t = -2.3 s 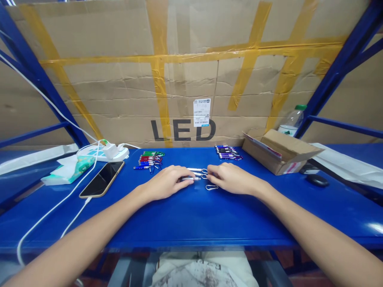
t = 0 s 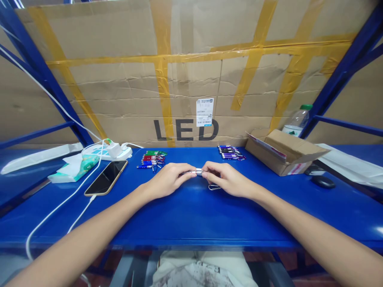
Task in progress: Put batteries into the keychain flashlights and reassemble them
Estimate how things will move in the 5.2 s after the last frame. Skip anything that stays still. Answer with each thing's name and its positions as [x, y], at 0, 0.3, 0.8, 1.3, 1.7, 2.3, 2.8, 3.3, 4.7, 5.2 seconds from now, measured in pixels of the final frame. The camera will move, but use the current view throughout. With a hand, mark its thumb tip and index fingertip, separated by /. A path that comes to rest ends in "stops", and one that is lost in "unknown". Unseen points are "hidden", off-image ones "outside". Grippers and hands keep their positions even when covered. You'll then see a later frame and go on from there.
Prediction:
silver keychain flashlight: [194, 173] [194, 173] [193, 173] [194, 172] [193, 172] [191, 179] [190, 179] [187, 178] [190, 189] [188, 190]
small silver end cap: hidden hidden hidden hidden [202, 172] [204, 178] [206, 183] stops
left hand: [195, 174]/[200, 175] [196, 175]/[194, 181] [198, 172]/[193, 183] [194, 175]/[197, 174] [193, 173]/[190, 179] [195, 181]/[196, 180] [195, 182]/[196, 181] [192, 181]/[192, 181] [197, 183]/[192, 189] [193, 176]/[194, 174]
right hand: [201, 174]/[204, 179] [202, 175]/[204, 180] [204, 174]/[203, 178] [201, 171]/[205, 179] [203, 171]/[205, 177] [208, 186]/[214, 191] [211, 182]/[215, 186] [210, 180]/[215, 185] [206, 175]/[202, 175] [206, 174]/[206, 178]

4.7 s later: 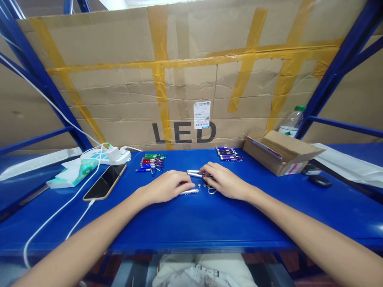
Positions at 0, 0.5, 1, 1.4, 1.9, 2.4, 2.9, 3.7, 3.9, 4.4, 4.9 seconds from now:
silver keychain flashlight: [195, 175] [194, 176] [192, 174] [189, 170] [187, 168] [192, 169] [190, 169] [190, 174] stops
silver carabiner clip: hidden hidden hidden [204, 169] [199, 165] [201, 168] [202, 169] [202, 178] [202, 179] [202, 177] [203, 175]
left hand: [196, 185]/[191, 191] [191, 178]/[193, 176] [195, 177]/[195, 174] [193, 171]/[193, 170] [191, 170]/[190, 168] [192, 172]/[193, 171] [190, 172]/[192, 170] [193, 177]/[193, 175] stops
right hand: [205, 177]/[201, 177] [205, 176]/[205, 179] [203, 172]/[201, 174] [199, 173]/[198, 168] [201, 168]/[202, 170] [203, 166]/[205, 172] [202, 172]/[198, 167] [204, 181]/[200, 182] [204, 183]/[200, 184] [204, 181]/[199, 181] [205, 178]/[203, 180]

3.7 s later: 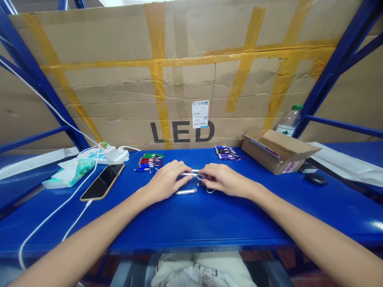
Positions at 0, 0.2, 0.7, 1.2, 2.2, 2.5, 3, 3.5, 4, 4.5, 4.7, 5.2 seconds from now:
silver carabiner clip: [200, 177] [201, 178] [201, 176] [202, 175] [203, 169] [202, 168] [200, 166] [200, 167] [200, 166] [200, 164] [204, 163] [205, 173]
right hand: [202, 181]/[199, 181] [203, 182]/[199, 183] [203, 180]/[198, 180] [204, 177]/[202, 179] [203, 173]/[200, 175] [203, 171]/[201, 176] [202, 169]/[202, 175] [202, 169]/[201, 175] [200, 167]/[202, 178] [200, 165]/[202, 176] [204, 165]/[202, 171] [207, 175]/[211, 182]

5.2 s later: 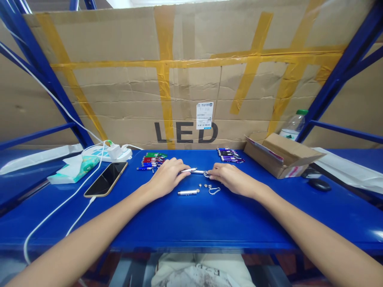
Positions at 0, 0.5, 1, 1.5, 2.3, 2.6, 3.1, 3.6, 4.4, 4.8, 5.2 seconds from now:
left hand: [190, 172]/[191, 171] [191, 173]/[191, 171] [192, 175]/[192, 173] [193, 174]/[193, 173] [195, 177]/[198, 174] [195, 176]/[199, 174] [196, 176]/[197, 173] [196, 175]/[197, 172] [196, 174]/[199, 176] [197, 172]/[196, 181] [198, 172]/[195, 181]
right hand: [209, 176]/[213, 183] [210, 175]/[212, 181] [210, 178]/[212, 181] [209, 176]/[212, 179] [200, 173]/[203, 180] [201, 174]/[202, 181] [202, 169]/[207, 180] [200, 170]/[204, 175] [201, 171]/[204, 175] [203, 173]/[204, 176] [205, 169]/[205, 173]

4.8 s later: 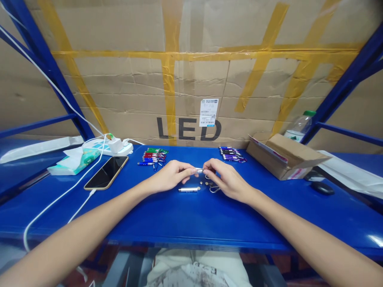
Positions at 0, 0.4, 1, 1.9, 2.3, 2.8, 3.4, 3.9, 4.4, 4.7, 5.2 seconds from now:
silver keychain flashlight: [194, 171] [193, 170] [188, 171] [187, 172] [187, 172] [188, 171] [185, 171] [185, 176] stops
left hand: [199, 170]/[197, 179] [200, 169]/[197, 178] [195, 172]/[194, 174] [193, 174]/[193, 175] [193, 174]/[192, 174] [190, 174]/[192, 173] [188, 173]/[188, 173] [189, 176]/[187, 176] [184, 164]/[190, 166] stops
right hand: [205, 171]/[206, 174] [207, 167]/[207, 171] [210, 170]/[211, 173] [211, 174]/[209, 174] [210, 174]/[204, 177] [209, 173]/[202, 175] [208, 171]/[199, 169] [210, 175]/[193, 176] [215, 168]/[203, 167] [217, 165]/[208, 168] [214, 167]/[207, 166]

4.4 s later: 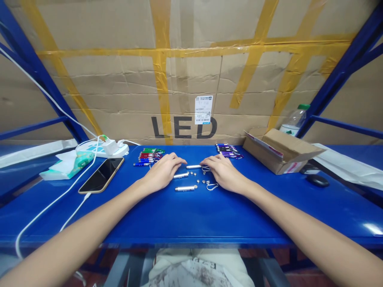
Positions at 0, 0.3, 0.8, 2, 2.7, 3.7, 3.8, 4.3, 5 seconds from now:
silver keychain flashlight: [194, 167] [194, 167] [198, 165] [196, 164] [187, 162] [188, 166] [188, 168] [190, 168] [186, 162]
silver carabiner clip: hidden [207, 167] [208, 163] [201, 160] [199, 162] [200, 165] [200, 165] [200, 160] [206, 160]
left hand: [181, 163]/[186, 164] [181, 163]/[188, 165] [181, 163]/[188, 163] [195, 172]/[194, 166] [188, 163]/[191, 162] [190, 169]/[193, 166] [191, 170]/[194, 168] [194, 171]/[195, 169] [188, 162]/[192, 162]
right hand: [212, 165]/[199, 165] [213, 162]/[204, 166] [211, 165]/[204, 163] [202, 159]/[203, 156] [200, 163]/[201, 163] [200, 169]/[196, 171] [201, 168]/[195, 170] [200, 164]/[196, 168] [208, 161]/[204, 162]

